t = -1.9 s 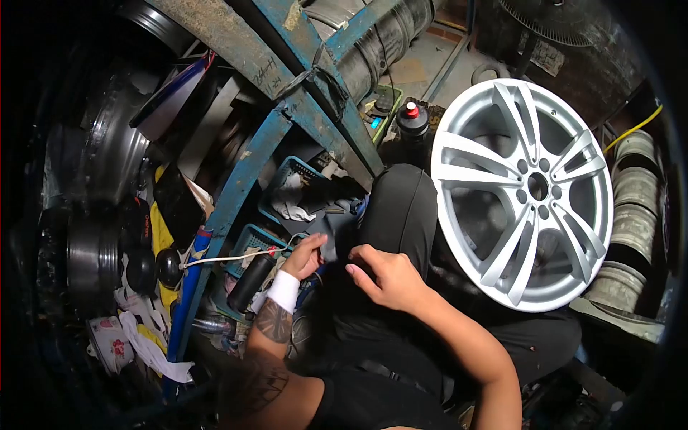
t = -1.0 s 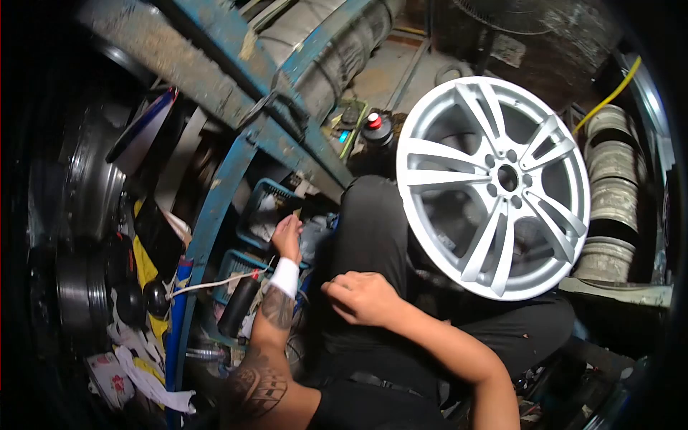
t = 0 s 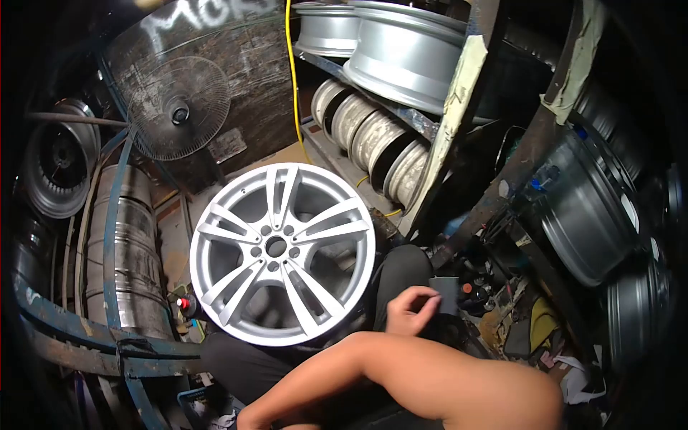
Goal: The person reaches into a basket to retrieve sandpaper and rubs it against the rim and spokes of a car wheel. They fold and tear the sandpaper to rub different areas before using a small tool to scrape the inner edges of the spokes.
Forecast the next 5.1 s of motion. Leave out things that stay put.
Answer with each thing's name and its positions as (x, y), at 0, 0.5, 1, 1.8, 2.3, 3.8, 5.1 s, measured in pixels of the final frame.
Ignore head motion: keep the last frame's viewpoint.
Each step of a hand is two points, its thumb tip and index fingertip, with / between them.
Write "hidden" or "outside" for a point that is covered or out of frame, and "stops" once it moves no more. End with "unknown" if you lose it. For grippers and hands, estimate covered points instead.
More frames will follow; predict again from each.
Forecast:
small grey sandpaper piece with yellow backing: (443, 295) hidden hidden hidden (393, 381) (285, 258) (303, 275)
left hand: (436, 301)/(436, 296) (479, 356)/(479, 353) (476, 353)/(474, 351) (482, 355)/(480, 354) (390, 367)/(390, 365) (276, 266)/(268, 253) (281, 261)/(281, 257)
right hand: outside outside outside outside (296, 293)/(294, 300) (297, 258)/(290, 249) (310, 258)/(305, 253)

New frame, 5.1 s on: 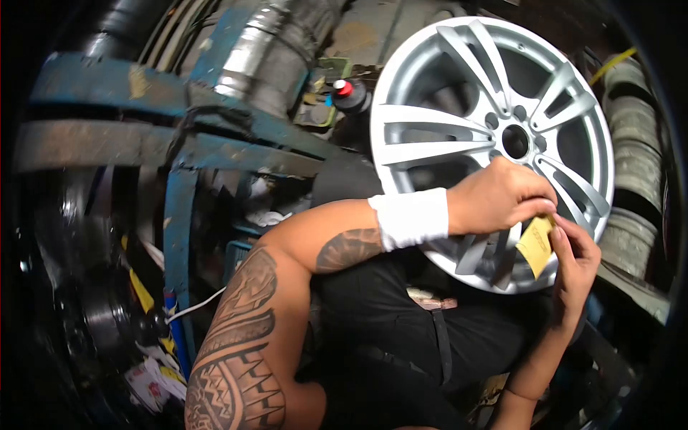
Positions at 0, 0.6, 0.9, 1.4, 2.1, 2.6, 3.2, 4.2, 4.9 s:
small grey sandpaper piece with yellow backing: (536, 243) (535, 222) (533, 226) (536, 230) (538, 214) (539, 213) (546, 202) (545, 197) (564, 215)
left hand: (547, 213)/(548, 205) (543, 203)/(546, 192) (540, 200)/(544, 195) (542, 203)/(548, 200) (538, 206)/(541, 197) (545, 201)/(543, 189) (555, 201)/(552, 187) (546, 188)/(550, 154) (537, 234)/(535, 209)
right hand: (556, 232)/(554, 216) (552, 209)/(551, 197) (554, 210)/(554, 199) (557, 213)/(552, 204) (549, 209)/(545, 197) (554, 208)/(551, 198) (559, 199)/(544, 197) (541, 205)/(545, 193) (566, 228)/(571, 220)

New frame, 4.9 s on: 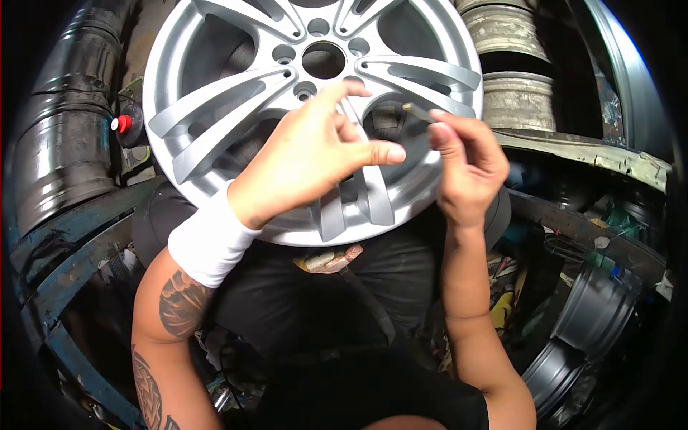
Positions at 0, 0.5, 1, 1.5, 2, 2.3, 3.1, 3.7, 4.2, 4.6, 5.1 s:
small grey sandpaper piece with yellow backing: (418, 113) (403, 138) (363, 226) (356, 221) (357, 223) (357, 222) (358, 222) (358, 221) (350, 223) stops
left hand: (388, 157)/(373, 125) (359, 250)/(345, 235) (319, 119)/(321, 120) (337, 126)/(339, 125) (338, 131)/(347, 125) (334, 126)/(344, 116) (337, 127)/(352, 107) (339, 130)/(350, 112) (338, 127)/(348, 113) (332, 119)/(342, 105) (302, 74)/(312, 55)
right hand: (428, 128)/(432, 115) (416, 149)/(417, 139) (396, 242)/(373, 222) (382, 241)/(366, 220) (378, 239)/(370, 228) (377, 239)/(373, 232) (365, 231)/(376, 235) (362, 230)/(376, 236) (358, 233)/(375, 241) (371, 233)/(367, 222) (381, 247)/(367, 223)

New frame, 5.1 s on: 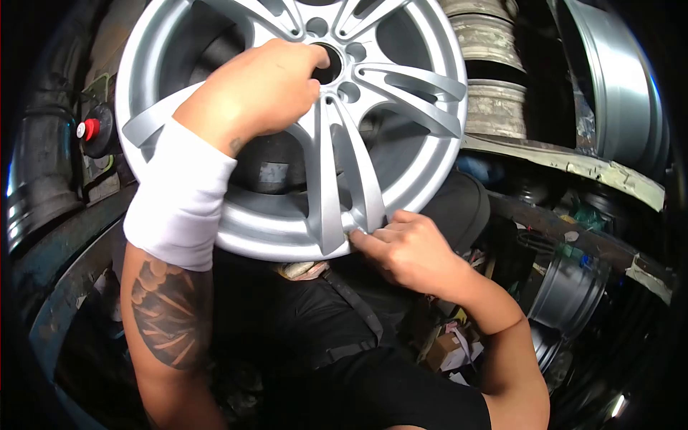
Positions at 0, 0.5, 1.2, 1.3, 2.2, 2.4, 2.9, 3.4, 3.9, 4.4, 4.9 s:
small grey sandpaper piece with yellow backing: (350, 233) (366, 237) (360, 234) (357, 229) (365, 228) (364, 229) (354, 235) (347, 233) (349, 234) (353, 240) (368, 242)
left hand: (309, 79)/(317, 59) (309, 89)/(314, 74) (307, 103)/(311, 91) unknown
right hand: (382, 256)/(367, 234) (391, 254)/(377, 233) (385, 250)/(383, 242) (381, 247)/(384, 243) (396, 240)/(377, 224) (392, 237)/(375, 224) (377, 244)/(363, 228) (375, 247)/(357, 230) (371, 247)/(361, 235) (366, 250)/(360, 238) (385, 244)/(380, 234)

